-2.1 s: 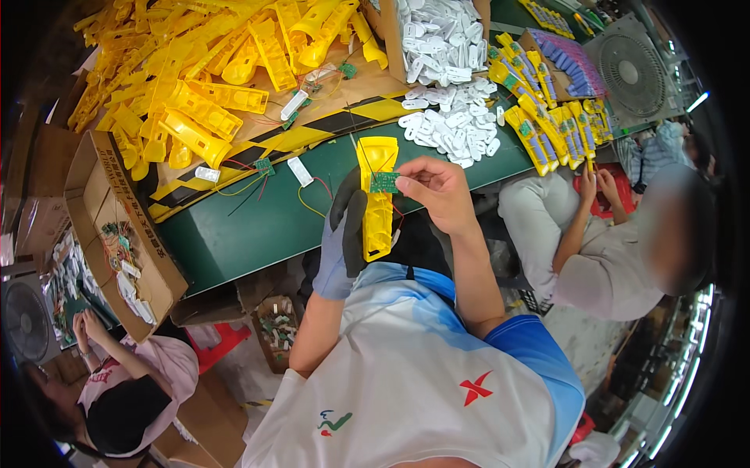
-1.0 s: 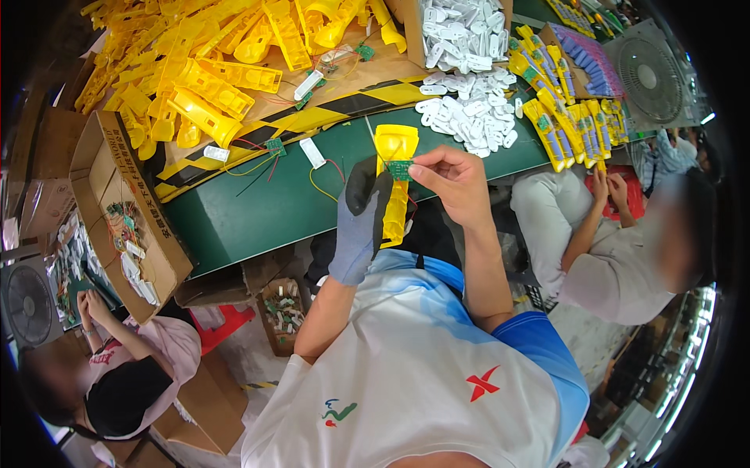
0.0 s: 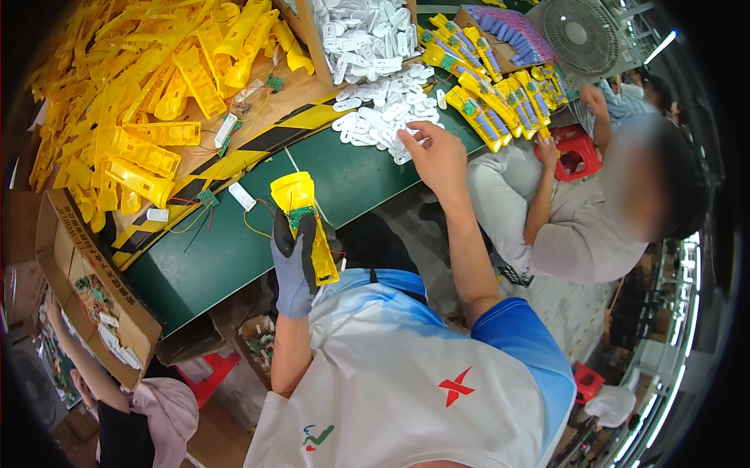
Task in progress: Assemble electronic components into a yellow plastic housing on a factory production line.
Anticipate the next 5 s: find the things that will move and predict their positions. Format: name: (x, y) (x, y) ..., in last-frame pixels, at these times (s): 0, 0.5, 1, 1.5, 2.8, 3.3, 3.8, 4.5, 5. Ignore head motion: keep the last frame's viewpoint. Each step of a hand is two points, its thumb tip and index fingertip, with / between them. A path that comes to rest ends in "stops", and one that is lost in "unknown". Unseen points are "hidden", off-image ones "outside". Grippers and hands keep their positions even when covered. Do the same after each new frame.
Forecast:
yellow plastic housing: (309, 229) (306, 215) (303, 199) (308, 197) (312, 182) (315, 171) (291, 168) (278, 190) (519, 75)
green circuit board with wires: (301, 218) (298, 202) (302, 192) (309, 191) (314, 189) (324, 172) hidden hidden hidden
small white plastic cover: (407, 136) (381, 125) (319, 186) (322, 187) (334, 186) (335, 168) (305, 153) hidden hidden
left hand: (307, 215)/(304, 203) (297, 206)/(293, 186) (306, 206)/(285, 183) (309, 205)/(292, 180) (321, 199)/(293, 169) (326, 188)/(289, 167) (303, 172)/(276, 149) (285, 187)/(272, 173) (179, 191)/(139, 186)
right hand: (403, 136)/(411, 127) (390, 136)/(392, 126) (328, 202)/(325, 194) (326, 208)/(316, 176) (348, 218)/(339, 177) (354, 214)/(349, 202) (342, 229)/(345, 227) (313, 247)/(314, 209) (514, 103)/(532, 100)

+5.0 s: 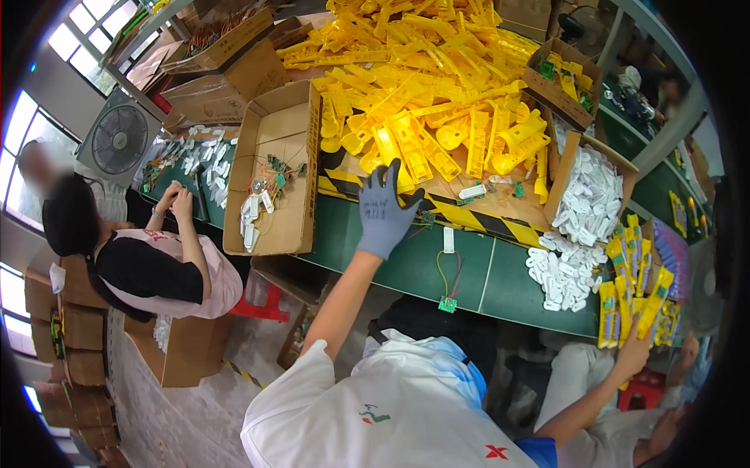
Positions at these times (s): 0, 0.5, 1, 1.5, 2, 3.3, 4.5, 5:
yellow plastic housing: (653, 302) (634, 310) hidden hidden hidden hidden hidden hidden
yellow plastic housing: (390, 154) (387, 149) (410, 255) (378, 287) (364, 279) (422, 286) (410, 262) (430, 268)
green circuit board with wires: (448, 303) (448, 303) (448, 303) (448, 303) (443, 302) (460, 309) (481, 291) (473, 283)
left hand: (418, 195)/(399, 164) (390, 180)/(384, 155) (370, 235)/(368, 223) (383, 295)/(391, 272) (356, 275)/(371, 262) (443, 311)/(441, 286) (433, 275)/(434, 251) (451, 294)/(449, 264)
right hand: (636, 322)/(648, 328) (630, 324)/(641, 329) (455, 291)/(480, 247) (435, 300)/(442, 283) (453, 316)/(456, 300) (461, 316)/(467, 308) (479, 301)/(486, 293) (473, 291)/(481, 286)

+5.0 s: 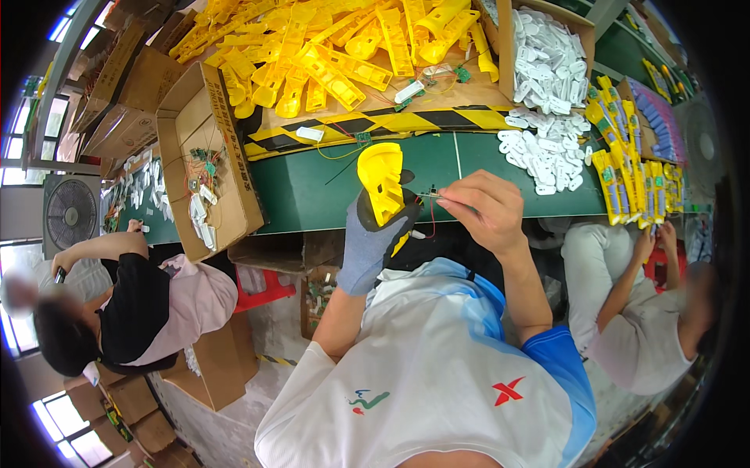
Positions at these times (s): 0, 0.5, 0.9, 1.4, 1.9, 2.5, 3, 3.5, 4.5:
yellow plastic housing: (384, 193) (377, 192) (378, 201) (380, 212) (359, 189) (401, 196) (402, 196) (402, 199) (408, 200)
green circuit board with wires: (429, 197) (429, 199) (431, 200) (431, 203) (428, 218) (408, 181) stops
left hand: (419, 213)/(406, 180) (412, 209)/(398, 176) (404, 211)/(396, 176) (396, 244)/(396, 187) (336, 171)/(368, 160) (384, 180)/(397, 164) (386, 181)/(398, 166) (394, 184)/(396, 166) (397, 185)/(401, 170)
right hand: (444, 202)/(450, 194) (440, 205)/(446, 198) (442, 206)/(447, 199) (440, 205)/(444, 199) (437, 220)/(438, 215) (418, 179)/(416, 177) (419, 179)/(418, 176) (413, 176)/(418, 177) (426, 180)/(428, 188)

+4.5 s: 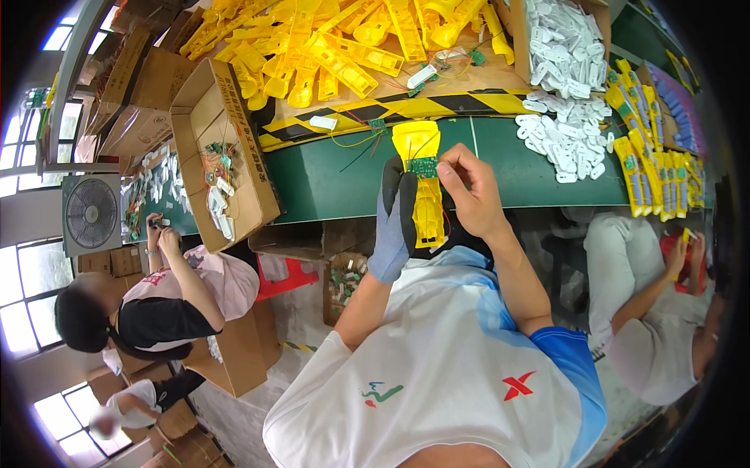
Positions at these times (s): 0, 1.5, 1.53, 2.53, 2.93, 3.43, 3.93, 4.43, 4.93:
yellow plastic housing: (423, 187) (444, 169) (444, 169) (455, 167) (458, 168) (456, 173) (437, 159) (471, 161) (477, 153)
green circuit board with wires: (423, 167) (443, 151) (444, 150) (457, 155) (458, 158) (459, 158) (443, 162) (469, 146) (473, 131)
small white plastic cover: hidden (571, 163) (571, 161) (468, 155) (471, 159) (468, 160) (455, 160) (481, 148) (483, 134)
left hand: (411, 173)/(416, 157) (431, 149)/(450, 152) (435, 149)/(451, 150) (453, 162)/(449, 147) (459, 163)/(448, 140) (458, 170)/(456, 156) (444, 174)/(436, 155) (469, 147)/(457, 127) (469, 131)/(456, 118)
right hand: (441, 167)/(444, 175) (562, 159)/(570, 156) (562, 157)/(570, 155) (469, 171)/(466, 162) (470, 175)/(468, 151) (471, 172)/(468, 151) (460, 187)/(456, 157) (491, 205)/(493, 181) (501, 202)/(513, 184)

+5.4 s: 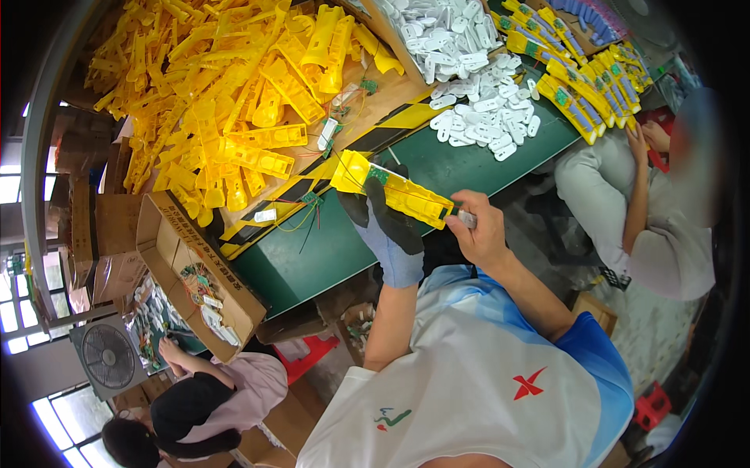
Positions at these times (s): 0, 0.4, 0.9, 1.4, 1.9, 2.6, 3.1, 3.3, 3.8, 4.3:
yellow plastic housing: (393, 191) (379, 199) (390, 199) (564, 77) (589, 72) hidden hidden hidden hidden hidden
green circuit board with wires: (379, 175) (365, 185) (369, 184) (547, 56) hidden hidden hidden hidden hidden hidden
small white plastic cover: (388, 171) (375, 180) (379, 177) (559, 56) hidden hidden hidden hidden hidden hidden
yellow plastic housing: hidden hidden hidden hidden (330, 60) (338, 51) (366, 169) (363, 230) (318, 260) (328, 264)
green circuit board with wires: (328, 133) (328, 133) (328, 133) (328, 133) (328, 133) (328, 133) (328, 133) (328, 133) (328, 133) (316, 49)
left hand: (367, 183)/(357, 168) (356, 193)/(345, 179) (363, 195)/(356, 175) (429, 230)/(431, 207) (431, 236)/(437, 212) (350, 78)/(327, 74) (348, 219)/(331, 196) (360, 263)/(321, 237) (334, 252)/(324, 233) (344, 255)/(337, 236)
right hand: (447, 217)/(452, 200) (439, 227)/(442, 210) (433, 237)/(443, 195) (583, 114)/(593, 110) (604, 107)/(617, 105) (590, 135)/(602, 129) (479, 143)/(452, 121) (411, 200)/(395, 190) (360, 179)/(357, 162) (317, 74)/(317, 69)

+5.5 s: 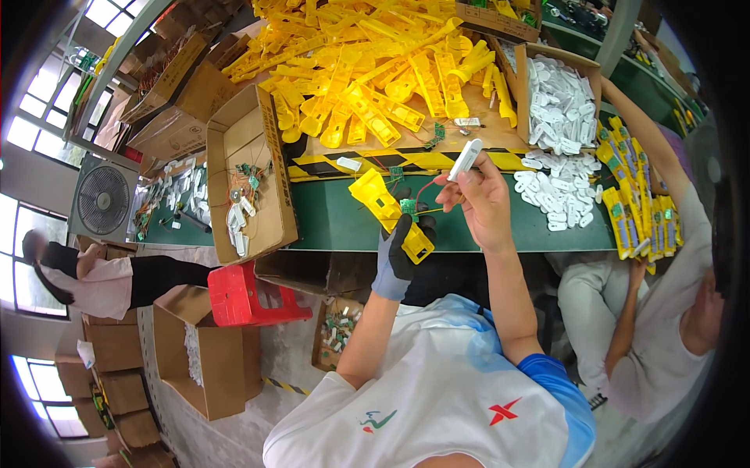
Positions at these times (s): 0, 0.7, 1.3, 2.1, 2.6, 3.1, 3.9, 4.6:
yellow plastic housing: (391, 215) (362, 210) (397, 203) (418, 195) (411, 199) (423, 195) (447, 203) (448, 206)
green circuit board with wires: (409, 208) (395, 200) (434, 204) (440, 210) (446, 214) (431, 243) (451, 250) (458, 193)
left hand: (402, 214)/(403, 196) (397, 210)/(386, 193) (430, 221)/(417, 199) (438, 216)/(432, 201) (424, 212)/(418, 197) (403, 199)/(416, 187) (429, 205)/(440, 193) (437, 199)/(444, 188)
right hand: (463, 173)/(457, 162) (483, 183)/(476, 177) (434, 223)/(439, 193) (456, 211)/(452, 204) (454, 222)/(453, 216) (441, 251)/(437, 240) (462, 246)/(459, 240) (470, 196)/(470, 191)

